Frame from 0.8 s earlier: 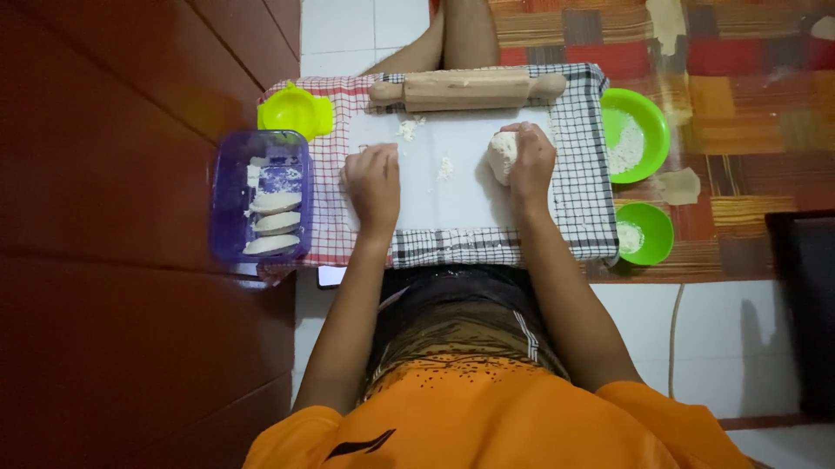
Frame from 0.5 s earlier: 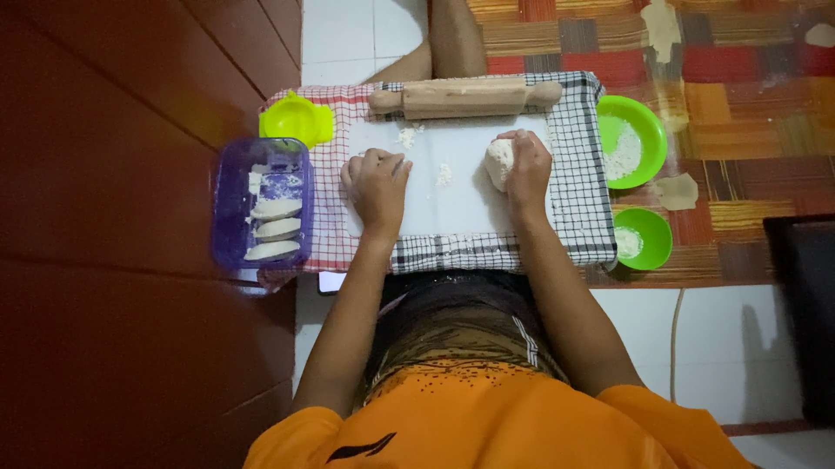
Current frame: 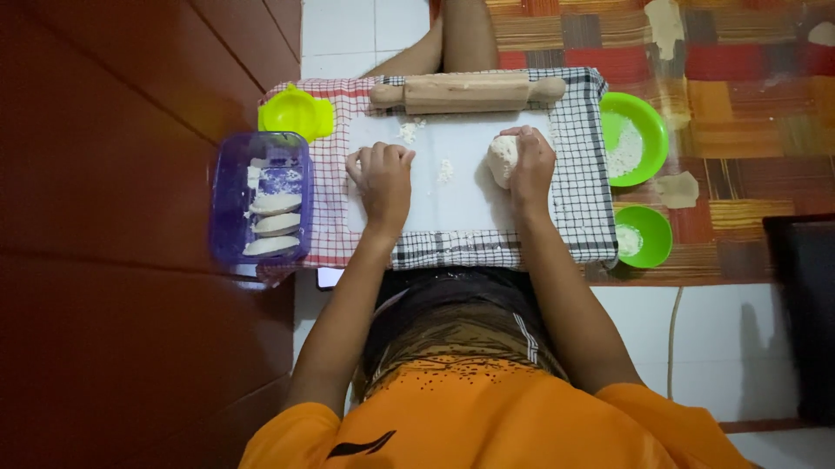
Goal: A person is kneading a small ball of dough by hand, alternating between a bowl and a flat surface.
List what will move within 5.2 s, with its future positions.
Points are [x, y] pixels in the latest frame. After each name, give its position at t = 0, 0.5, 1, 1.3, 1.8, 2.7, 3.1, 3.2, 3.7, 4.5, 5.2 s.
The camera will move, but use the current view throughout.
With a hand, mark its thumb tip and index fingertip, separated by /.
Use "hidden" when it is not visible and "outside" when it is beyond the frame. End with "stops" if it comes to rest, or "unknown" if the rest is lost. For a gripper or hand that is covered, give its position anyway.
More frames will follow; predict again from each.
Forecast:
left hand: [417, 151]/[405, 161] [436, 162]/[429, 165] [467, 191]/[419, 161] [492, 184]/[465, 137] [490, 174]/[472, 132] [453, 149]/[449, 148] [457, 170]/[444, 150] [459, 181]/[442, 152] [473, 223]/[448, 150] [482, 221]/[450, 151] [470, 240]/[473, 234]
right hand: [528, 126]/[503, 130] [529, 128]/[503, 133] [532, 122]/[505, 128] [529, 124]/[504, 132] [543, 126]/[514, 131] [541, 128]/[513, 129] [541, 127]/[514, 130] [541, 128]/[513, 130] [541, 126]/[514, 128] [543, 123]/[515, 126] [545, 129]/[517, 132]

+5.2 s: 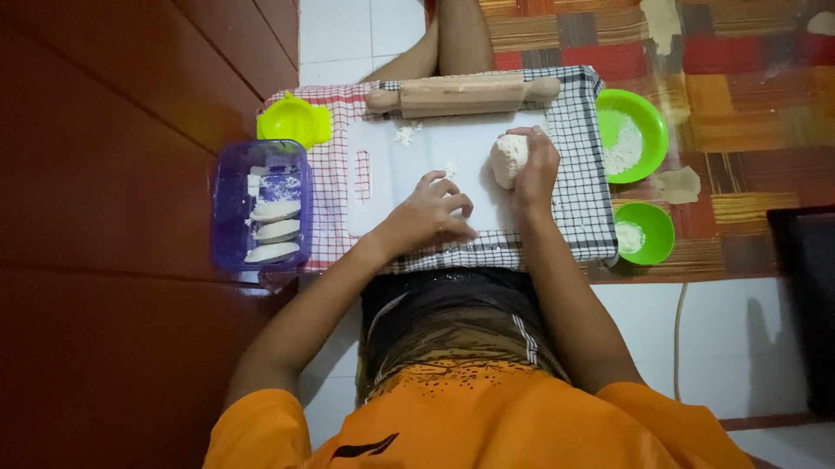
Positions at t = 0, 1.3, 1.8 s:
left hand: [466, 239]/[469, 233] [454, 189]/[447, 186] [442, 160]/[436, 163]

